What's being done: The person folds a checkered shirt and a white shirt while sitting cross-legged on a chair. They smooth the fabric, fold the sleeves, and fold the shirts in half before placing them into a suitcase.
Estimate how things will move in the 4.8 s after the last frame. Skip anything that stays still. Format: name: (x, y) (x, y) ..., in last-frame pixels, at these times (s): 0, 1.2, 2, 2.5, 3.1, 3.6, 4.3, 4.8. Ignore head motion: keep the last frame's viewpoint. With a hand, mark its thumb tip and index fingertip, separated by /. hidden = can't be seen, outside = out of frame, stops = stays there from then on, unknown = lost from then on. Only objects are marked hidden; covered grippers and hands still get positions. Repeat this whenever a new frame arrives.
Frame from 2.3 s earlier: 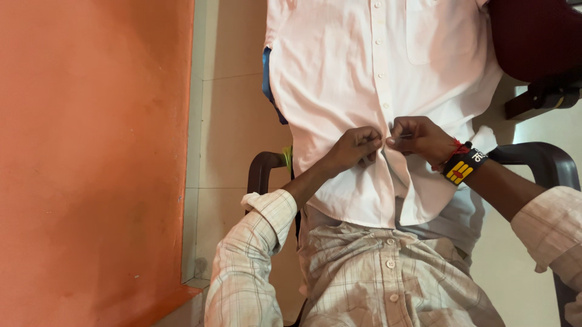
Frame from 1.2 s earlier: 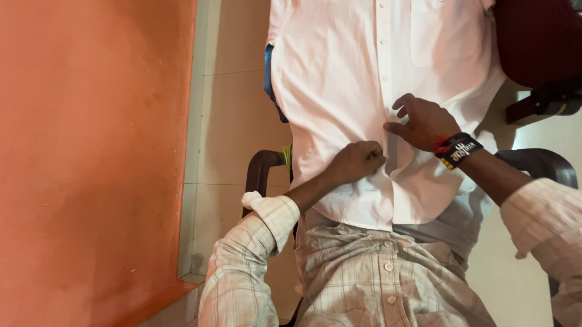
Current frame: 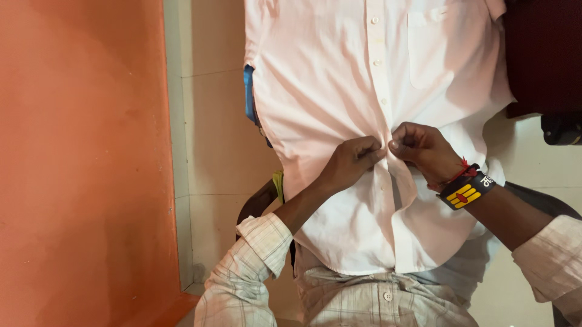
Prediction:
white button-up shirt: (377, 109) (376, 108) (385, 114) (381, 115) (380, 117) (378, 119) (377, 117) (385, 123)
left hand: (383, 151)/(376, 159) (380, 151)/(375, 160) (387, 158)/(370, 164) (382, 152)/(369, 158) (381, 152)/(375, 158) (380, 152)/(375, 158) (378, 148)/(373, 154) (398, 186)/(389, 184)
right hand: (391, 146)/(394, 148) (402, 139)/(407, 129) (397, 134)/(402, 132) (390, 146)/(389, 147) (388, 145)/(390, 148) (390, 144)/(388, 148) (393, 138)/(394, 137) (393, 135)/(406, 124)

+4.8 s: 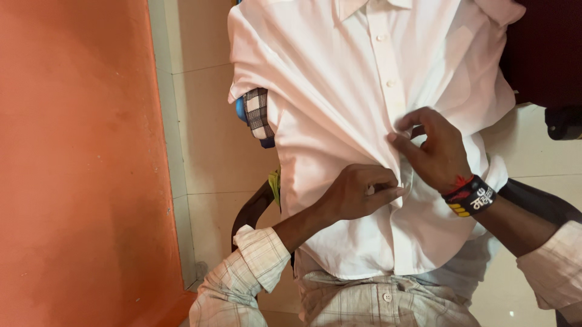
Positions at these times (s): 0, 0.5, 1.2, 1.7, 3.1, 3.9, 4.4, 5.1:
white button-up shirt: (382, 125) (374, 123) (375, 124) (374, 124) stops
left hand: (398, 192)/(388, 189) (381, 156)/(362, 154) (377, 148)/(367, 160) (379, 152)/(371, 164) (396, 189)/(382, 185) (373, 152)/(361, 158) (375, 149)/(363, 159) (377, 150)/(366, 160)
right hand: (391, 138)/(404, 125) (389, 150)/(387, 149) (391, 147)/(393, 148) (390, 149)/(392, 150) (391, 139)/(398, 128) (385, 145)/(383, 141) (391, 144)/(391, 143) (392, 142)/(395, 141)

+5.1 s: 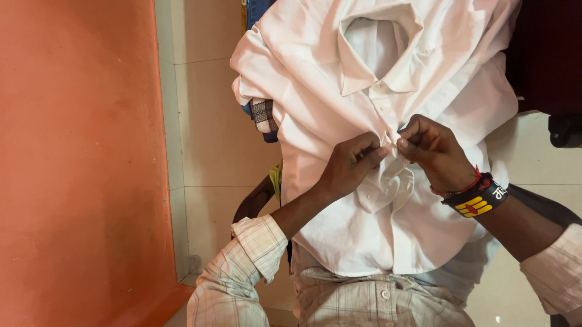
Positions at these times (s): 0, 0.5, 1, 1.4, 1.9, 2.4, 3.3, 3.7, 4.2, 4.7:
left hand: (386, 151)/(373, 160) (385, 151)/(372, 161) (382, 150)/(372, 159) (384, 155)/(378, 159) (395, 177)/(378, 177) (380, 145)/(373, 151) (384, 150)/(378, 158) stops
right hand: (400, 143)/(403, 143) (398, 144)/(401, 144) (406, 139)/(407, 133) (429, 124)/(441, 96) (405, 135)/(409, 126) (390, 154)/(390, 149) (398, 144)/(397, 148) (397, 145)/(394, 142) (398, 146)/(393, 143) (399, 141)/(395, 141)

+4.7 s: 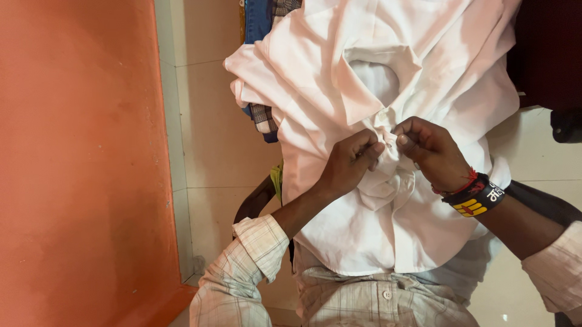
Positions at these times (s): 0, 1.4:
left hand: (382, 146)/(375, 157) (390, 165)/(382, 163)
right hand: (398, 139)/(394, 139) (391, 143)/(410, 132)

